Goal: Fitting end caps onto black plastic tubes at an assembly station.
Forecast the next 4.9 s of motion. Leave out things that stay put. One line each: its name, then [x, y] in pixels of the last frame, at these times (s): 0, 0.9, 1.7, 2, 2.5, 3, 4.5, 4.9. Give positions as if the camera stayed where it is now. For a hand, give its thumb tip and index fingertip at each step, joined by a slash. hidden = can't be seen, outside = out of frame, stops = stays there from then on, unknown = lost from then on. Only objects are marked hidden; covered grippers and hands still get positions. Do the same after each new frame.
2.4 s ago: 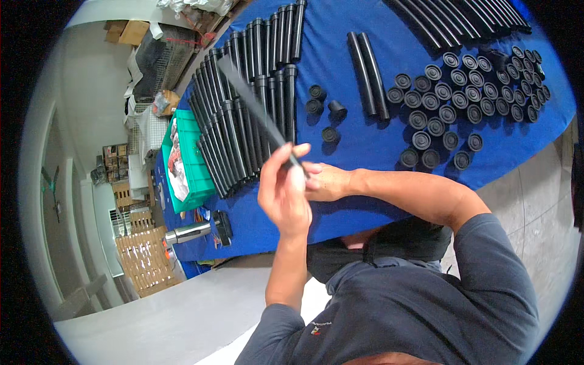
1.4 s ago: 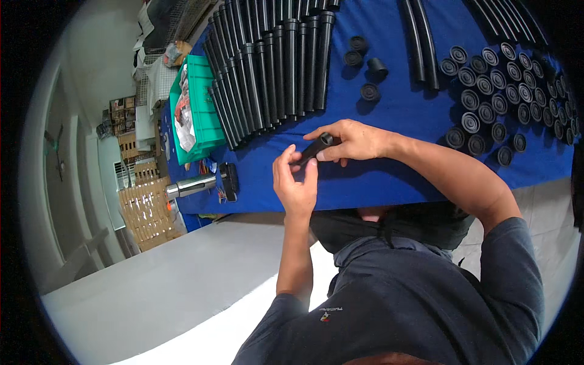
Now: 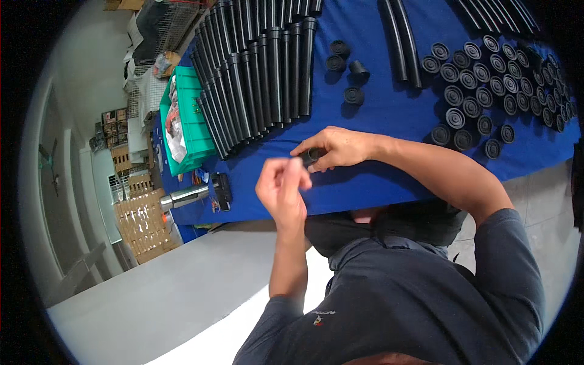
black plastic tube: [308, 158] [308, 161] [294, 163] [291, 163] [293, 165] [296, 108] [281, 172] [279, 169]
black round end cap: [359, 71] [359, 71] [359, 71] [359, 71] [359, 71] [359, 71] [311, 140] [312, 142]
left hand: [293, 159]/[294, 166] [339, 75]/[331, 62] [299, 176]/[311, 186] [287, 166]/[295, 159] [277, 164]/[303, 160] [301, 105]/[319, 109] [268, 178]/[282, 159] [288, 162]/[285, 153]
right hand: [315, 172]/[299, 160] [317, 173]/[300, 158] [316, 169]/[298, 153] [314, 163]/[293, 153] [312, 168]/[297, 151] [327, 184]/[321, 177] [319, 151]/[306, 136] [318, 152]/[306, 138]

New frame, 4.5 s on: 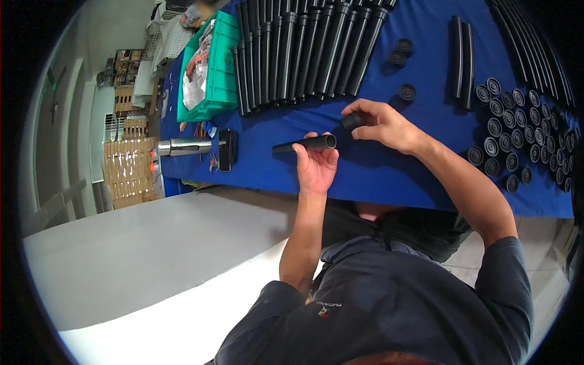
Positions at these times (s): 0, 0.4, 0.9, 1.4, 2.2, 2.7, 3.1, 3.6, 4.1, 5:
black plastic tube: [306, 144] [305, 140] [304, 140] [311, 136] [317, 136] [318, 137] [315, 138] [313, 138] [315, 138] [319, 135]
black round end cap: [352, 120] [352, 122] [354, 125] [360, 126] [363, 127] [361, 132] [358, 132] [357, 132] [359, 134] [363, 134]
left hand: [289, 147]/[310, 132] [317, 136]/[317, 126] [324, 133]/[322, 124] [324, 130]/[329, 122] [307, 138]/[312, 128] [306, 139]/[310, 125] [307, 142]/[307, 129] [303, 142]/[304, 130] [308, 141]/[309, 129] [319, 134]/[319, 124]
right hand: [354, 135]/[344, 116] [354, 135]/[344, 117] [357, 137]/[350, 119] [354, 136]/[348, 118] [355, 138]/[355, 121] [355, 144]/[351, 123] [346, 145]/[348, 129] [343, 145]/[345, 128] [346, 147]/[349, 132] [357, 145]/[355, 126]

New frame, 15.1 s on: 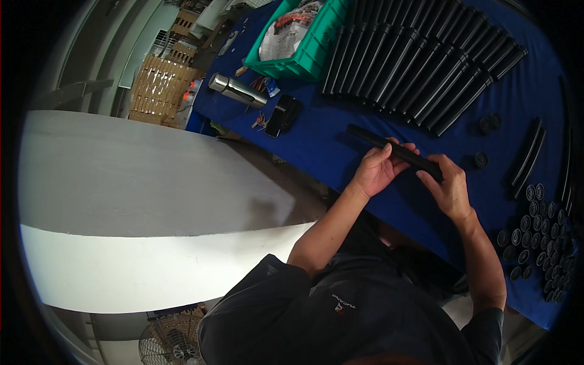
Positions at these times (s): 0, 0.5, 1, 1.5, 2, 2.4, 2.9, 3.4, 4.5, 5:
left hand: [388, 144]/[398, 139] [388, 146]/[397, 140] [388, 147]/[395, 138] [388, 146]/[396, 138] [382, 150]/[389, 141] [380, 146]/[389, 141] [382, 148]/[389, 138] [387, 153]/[396, 149] [381, 157]/[386, 144] [383, 159]/[388, 146]
right hand: [422, 174]/[430, 160] [419, 177]/[427, 163] [419, 178]/[424, 165] [421, 171]/[429, 156] [416, 173]/[423, 158] [416, 174]/[422, 160] [416, 172]/[419, 162] [418, 171]/[422, 160] [410, 173]/[415, 159] [414, 171]/[421, 153]

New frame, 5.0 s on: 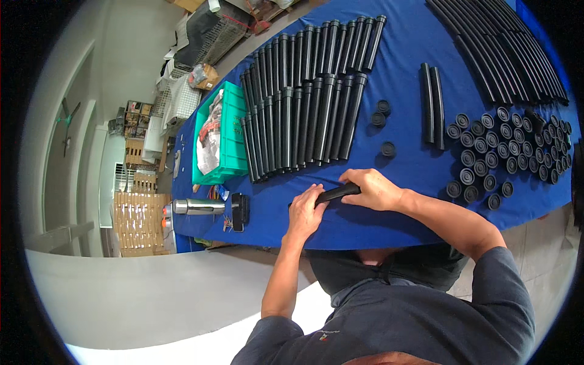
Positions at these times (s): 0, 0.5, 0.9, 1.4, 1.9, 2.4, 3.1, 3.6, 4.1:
black plastic tube: [325, 196] [323, 199] [325, 201] [330, 197] [322, 60] [346, 23] [340, 46] [364, 39] [364, 39]
black round end cap: [353, 188] [352, 191] [353, 191] [356, 185] [343, 27] outside [349, 16] [382, 15] [382, 15]
left hand: [324, 202]/[321, 190] [326, 204]/[322, 189] [326, 205]/[323, 194] [327, 206]/[321, 193] [314, 94]/[301, 80] [349, 33]/[335, 32] [341, 47]/[329, 38] [365, 60]/[353, 53] [426, 106]/[412, 91]
right hand: [345, 198]/[344, 180] [347, 200]/[347, 191] [348, 198]/[346, 186] [347, 198]/[345, 183] [344, 205]/[342, 189] [344, 206]/[341, 196] [344, 205]/[343, 197] [344, 204]/[343, 196] [340, 200]/[330, 188]

